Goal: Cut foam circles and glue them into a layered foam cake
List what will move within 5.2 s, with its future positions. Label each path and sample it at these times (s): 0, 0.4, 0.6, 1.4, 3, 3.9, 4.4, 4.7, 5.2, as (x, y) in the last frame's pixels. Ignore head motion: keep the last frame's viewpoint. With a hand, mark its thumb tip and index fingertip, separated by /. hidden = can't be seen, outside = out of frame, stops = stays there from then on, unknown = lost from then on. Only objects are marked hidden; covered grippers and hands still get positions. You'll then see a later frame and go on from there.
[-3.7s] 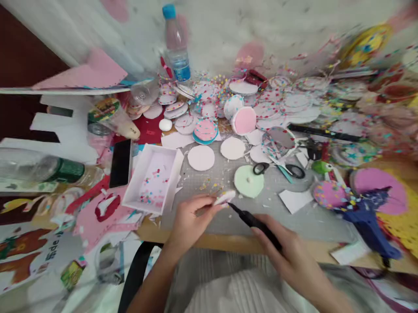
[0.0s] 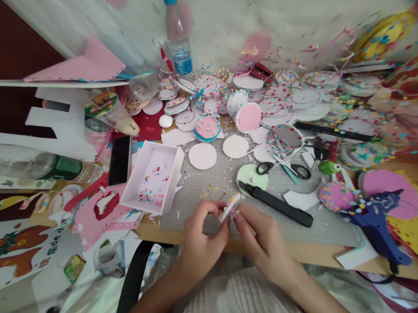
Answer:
white foam disc with colorful bead trim: (230, 208) (228, 206) (220, 201) (232, 208) (220, 200) (233, 209) (218, 191) (211, 187) (223, 201)
left hand: (226, 219)/(220, 221) (227, 217)/(216, 216) (219, 209)/(209, 208) (227, 218)/(223, 227) (222, 213)/(207, 207) (229, 216)/(219, 220) (218, 198)/(208, 200) (213, 194)/(201, 197) (218, 208)/(213, 217)
right hand: (238, 215)/(238, 233) (249, 227)/(256, 244) (315, 261)/(332, 276) (234, 219)/(240, 231) (317, 265)/(330, 276) (245, 214)/(239, 218) (233, 205)/(230, 209) (287, 249)/(287, 255) (229, 212)/(235, 221)

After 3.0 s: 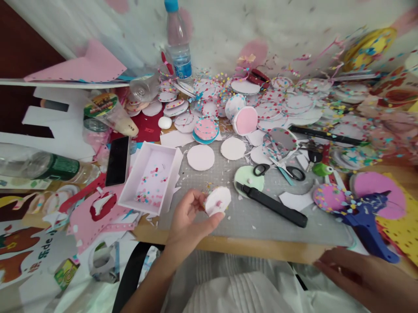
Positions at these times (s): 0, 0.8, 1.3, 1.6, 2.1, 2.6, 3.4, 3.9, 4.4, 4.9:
white foam disc with colorful bead trim: (218, 201) (231, 209) (216, 191) (209, 187) (220, 201) (225, 204) (223, 205) (223, 208) (222, 203) (211, 216)
left hand: (220, 213)/(206, 207) (226, 216)/(217, 219) (216, 198)/(206, 201) (211, 195)/(199, 197) (216, 208)/(211, 217) (221, 211)/(218, 218) (216, 211)/(219, 220) (222, 210)/(210, 203) (215, 203)/(210, 183) (213, 197)/(219, 201)
right hand: (312, 265)/(323, 275) (242, 213)/(236, 217) (231, 205)/(227, 210) (283, 248)/(283, 254) (227, 212)/(232, 221) (230, 213)/(230, 224) (225, 212)/(227, 224) (253, 205)/(252, 204) (241, 211)/(231, 207) (236, 218)/(230, 207)

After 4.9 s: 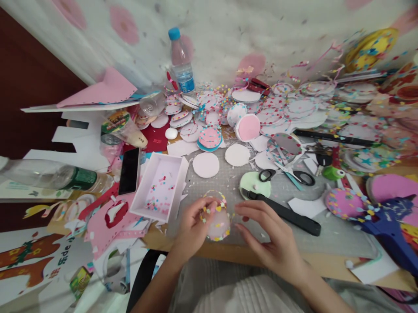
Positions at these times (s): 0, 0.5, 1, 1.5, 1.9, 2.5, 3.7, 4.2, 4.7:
white foam disc with colorful bead trim: (217, 223) (224, 238) (227, 226) (206, 201) (207, 201) (226, 221) (211, 202) (214, 215) (222, 212)
black utility knife: (284, 213) (284, 213) (284, 213) (274, 207) (291, 205) (261, 197) (258, 208) (264, 207) (248, 205)
left hand: (218, 204)/(224, 208) (221, 212)/(225, 216) (222, 217)/(226, 212) (209, 214)/(203, 185) (208, 212)/(210, 189) (229, 222)/(227, 203) (221, 217)/(206, 182) (200, 212)/(229, 209) (207, 206)/(216, 202)
right hand: (242, 225)/(234, 213) (238, 217)/(229, 215) (242, 211)/(235, 205) (278, 218)/(277, 201) (291, 220)/(284, 210) (244, 212)/(244, 204) (249, 212)/(248, 211) (253, 211)/(252, 208) (235, 218)/(235, 209)

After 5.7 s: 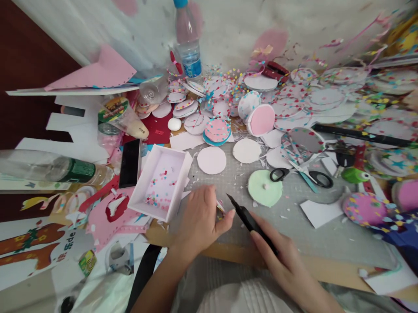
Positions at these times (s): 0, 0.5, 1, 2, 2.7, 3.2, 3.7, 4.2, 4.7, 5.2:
white foam disc with colorful bead trim: (220, 209) (219, 206) (220, 208) (217, 204) (217, 204) (218, 203) (215, 203) (222, 217) (226, 224) (229, 224)
black utility knife: (253, 227) (253, 234) (251, 235) (247, 230) (248, 232) (247, 231) (257, 233) (258, 212) (251, 206) (254, 204)
left hand: (232, 210)/(220, 192) (224, 212)/(219, 194) (224, 214)/(221, 199) (222, 207)/(220, 194) (221, 208)/(219, 194) (220, 208)/(219, 195) (216, 206)/(216, 193) (227, 229)/(219, 200) (229, 236)/(225, 207) (230, 235)/(228, 207)
right hand: (253, 234)/(242, 213) (250, 241)/(239, 214) (248, 242)/(238, 214) (245, 237)/(234, 214) (245, 238)/(235, 215) (245, 238)/(235, 216) (254, 238)/(244, 217) (239, 215)/(243, 211) (232, 214)/(239, 208) (235, 215)/(243, 210)

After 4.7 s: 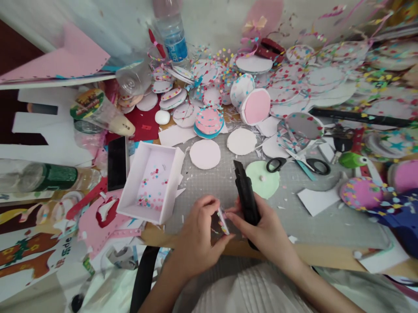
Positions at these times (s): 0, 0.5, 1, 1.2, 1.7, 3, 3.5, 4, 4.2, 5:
white foam disc with colorful bead trim: (223, 221) (226, 221) (228, 221) (222, 221) (225, 221) (206, 204) stops
black utility knife: (248, 201) (251, 199) (255, 199) (252, 200) (250, 200) (245, 227) (239, 226) (236, 225) stops
left hand: (227, 233)/(221, 204) (228, 232)/(224, 204) (228, 232)/(225, 205) (227, 232)/(220, 204) (226, 231)/(221, 206) (203, 210)/(204, 193) stops
right hand: (228, 211)/(236, 204) (231, 211)/(240, 206) (233, 211)/(243, 207) (232, 211)/(241, 207) (233, 217)/(240, 211) (246, 236)/(233, 207) (243, 233)/(229, 206) (240, 231)/(226, 206) stops

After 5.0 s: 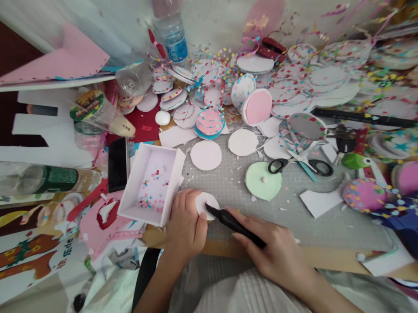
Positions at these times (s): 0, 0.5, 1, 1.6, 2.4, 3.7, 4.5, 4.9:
black utility knife: (238, 227) (240, 228) (238, 226) (242, 225) (240, 225) (238, 225) (242, 227) (246, 230)
left hand: (203, 211)/(205, 194) (202, 211)/(204, 194) (203, 212)/(204, 195) (209, 213)/(204, 194) (210, 215)/(205, 195) (208, 214)/(205, 194) (209, 215)/(205, 194) (213, 218)/(207, 195)

